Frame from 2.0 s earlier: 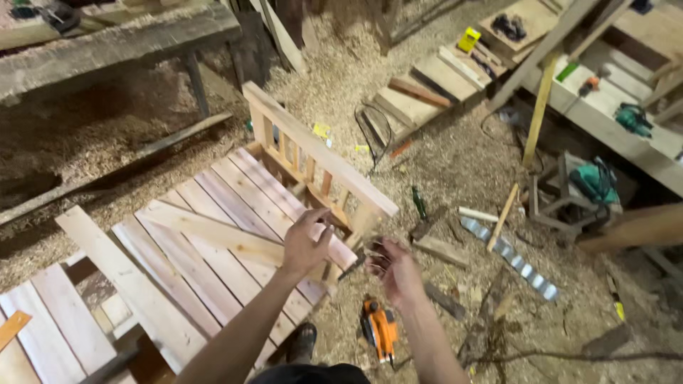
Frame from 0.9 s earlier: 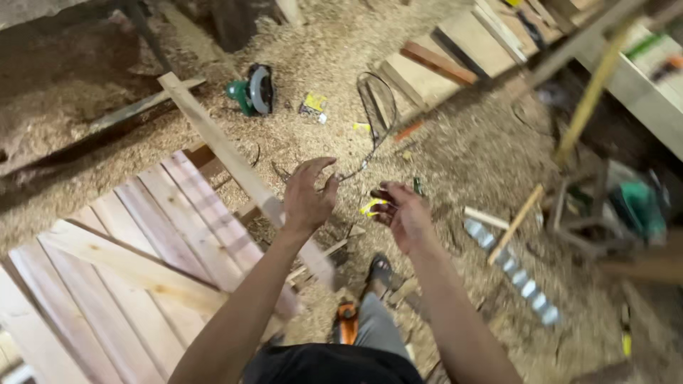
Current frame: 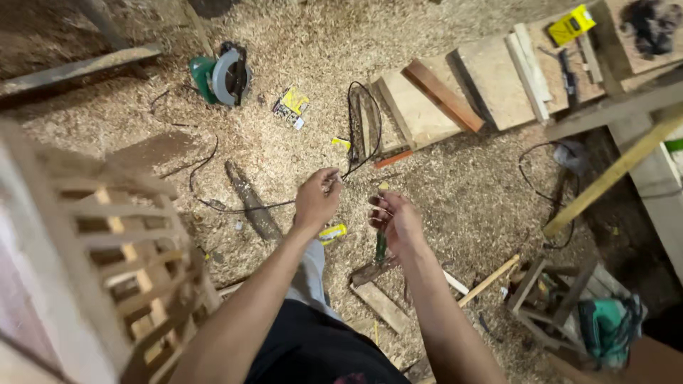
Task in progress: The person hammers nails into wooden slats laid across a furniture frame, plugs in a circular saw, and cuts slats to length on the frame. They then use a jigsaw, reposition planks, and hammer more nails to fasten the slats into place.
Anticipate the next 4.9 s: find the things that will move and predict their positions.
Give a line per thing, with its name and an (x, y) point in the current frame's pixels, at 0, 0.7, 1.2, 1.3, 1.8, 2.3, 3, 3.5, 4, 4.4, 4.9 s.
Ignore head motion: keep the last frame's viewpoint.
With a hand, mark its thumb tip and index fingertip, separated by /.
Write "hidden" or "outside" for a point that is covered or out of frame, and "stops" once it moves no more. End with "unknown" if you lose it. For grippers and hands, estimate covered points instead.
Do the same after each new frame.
black power cord with white plug: (357, 149) (357, 149) (362, 168) (362, 162) (327, 122) (234, 75) (106, 377) outside outside hidden hidden
left hand: (339, 185)/(336, 172) (345, 148)/(337, 138) (336, 157)/(330, 151) (334, 162)/(330, 164) (310, 107)/(317, 108) (261, 90)/(256, 79) outside outside outside unknown
right hand: (389, 197)/(379, 196) (380, 148)/(378, 150) (362, 150)/(361, 147) (364, 145)/(362, 142) (370, 98)/(360, 95) (232, 40)/(214, 30) outside outside unknown

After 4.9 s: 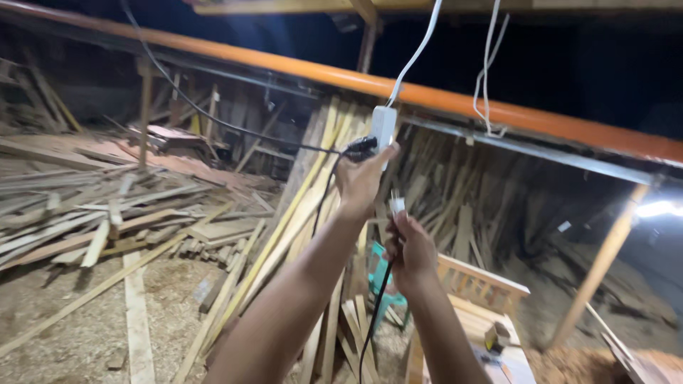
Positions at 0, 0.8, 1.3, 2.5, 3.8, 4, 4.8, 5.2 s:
black power cord with white plug: (384, 283) (371, 288) (373, 298) outside stops
left hand: (396, 146)/(387, 143) (405, 145)/(401, 158) (411, 146)/(407, 162) outside outside outside outside outside
right hand: (403, 215)/(391, 218) (405, 207)/(393, 217) (412, 198)/(402, 212) outside outside outside outside outside

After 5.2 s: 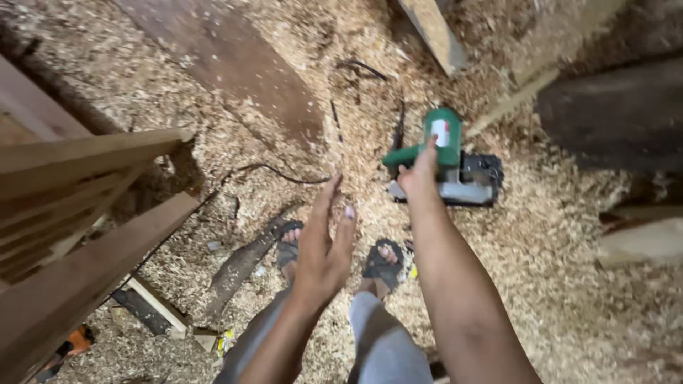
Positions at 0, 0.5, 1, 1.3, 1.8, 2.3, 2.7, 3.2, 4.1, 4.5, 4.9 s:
green circular saw: (446, 162) (457, 229) hidden hidden hidden hidden hidden hidden hidden hidden hidden
black power cord with white plug: (251, 167) (251, 167) outside hidden hidden hidden hidden hidden outside outside outside
left hand: (350, 212)/(334, 174) (290, 334)/(275, 270) unknown
right hand: (439, 129)/(420, 139) (476, 206)/(473, 215) unknown

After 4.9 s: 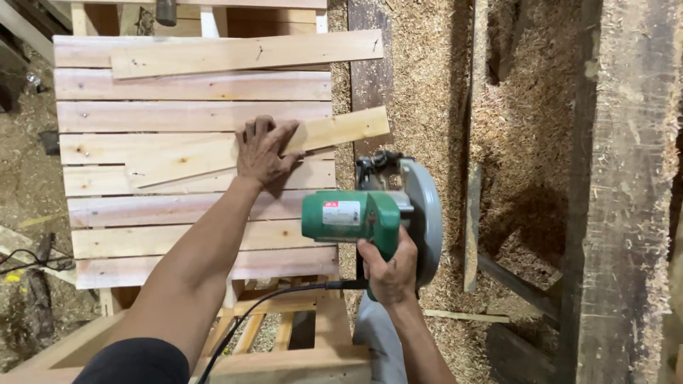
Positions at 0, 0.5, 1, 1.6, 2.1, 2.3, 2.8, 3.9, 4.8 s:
green circular saw: (376, 219) (355, 164) (347, 156) (355, 151) stops
black power cord with white plug: (267, 298) (284, 265) (294, 250) (301, 242) (306, 242) stops
pale wooden slat with knots: (259, 146) (256, 135) (245, 142) (229, 149) stops
left hand: (298, 158)/(294, 125) (297, 150)/(289, 110) (284, 148)/(274, 116) (263, 140)/(269, 112) (261, 141)/(263, 108) stops
right hand: (365, 238)/(365, 229) (364, 176)/(345, 181) (333, 163)/(325, 163) (328, 148)/(320, 162) (332, 153)/(319, 165) stops

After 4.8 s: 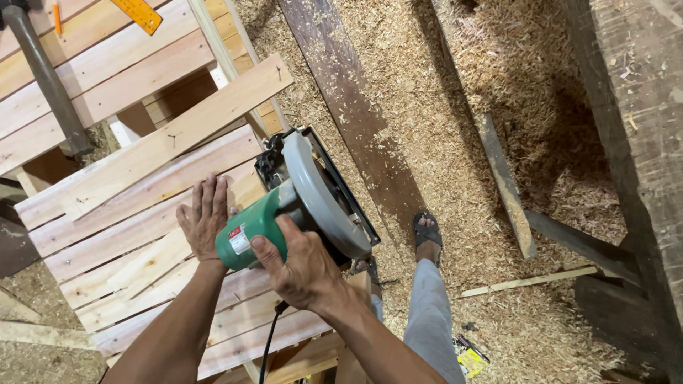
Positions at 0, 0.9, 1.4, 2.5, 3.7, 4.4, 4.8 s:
green circular saw: (295, 205) (292, 197) (292, 194) (288, 186) (290, 191) (331, 254) (333, 257)
black power cord with white plug: (268, 339) (268, 331) (270, 325) (269, 316) (264, 317) outside outside
pale wooden slat with knots: (208, 227) (207, 228) (206, 228) (205, 227) (205, 226) (218, 214) (219, 210)
left hand: (235, 207)/(220, 178) (232, 207)/(223, 178) (231, 206)/(222, 179) (238, 211)/(223, 180) (236, 202)/(222, 176) (267, 200)/(235, 167) (269, 194)/(240, 165)
right hand: (254, 239)/(272, 237) (249, 228)/(269, 227) (251, 227)/(269, 229) (247, 215)/(265, 221) (250, 219)/(263, 215) (326, 257)/(325, 258) (336, 247)/(332, 260)

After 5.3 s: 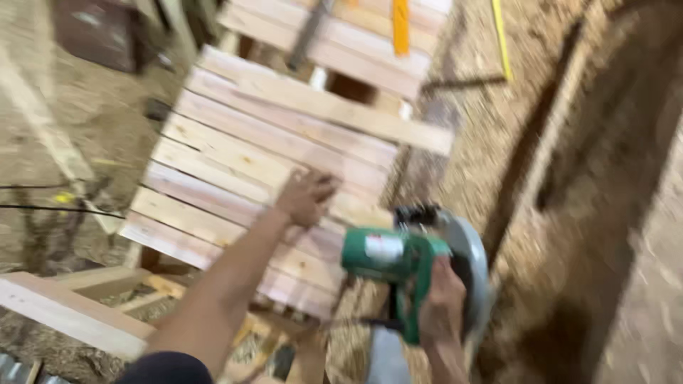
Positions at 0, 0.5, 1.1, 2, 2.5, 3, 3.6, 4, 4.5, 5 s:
green circular saw: (418, 261) (453, 266) (465, 279) (459, 288) (457, 284) (442, 269) (441, 261) (421, 229) (410, 201) (410, 196)
black power cord with white plug: (331, 324) (360, 341) (384, 341) (337, 356) (351, 352) (345, 337) (369, 329) (349, 301) (346, 265) (339, 264)
pale wooden slat with knots: (293, 190) (285, 183) (285, 183) (285, 183) (285, 183) (275, 189) (289, 174) stops
pale wooden slat with pencil marks: (341, 111) (343, 114) (341, 113) (386, 107) (354, 142) (355, 142) (337, 145) (325, 144) (324, 147) (314, 143)
left hand: (330, 206)/(338, 184) (375, 112)/(323, 117) (365, 100)/(326, 120) (386, 125)/(392, 96) (369, 186)/(378, 151) (320, 213)/(323, 196) (382, 179)/(385, 146) (369, 170)/(375, 142) (360, 164)/(364, 135) (349, 163)/(355, 134)
right hand: (446, 257)/(414, 272) (489, 265)/(450, 272) (515, 287)/(470, 282) (518, 297)/(468, 291) (500, 290)/(455, 291) (478, 274)/(436, 279) (469, 271)/(431, 273) (429, 239)/(403, 241) (408, 200)/(386, 200) (392, 190)/(370, 196)

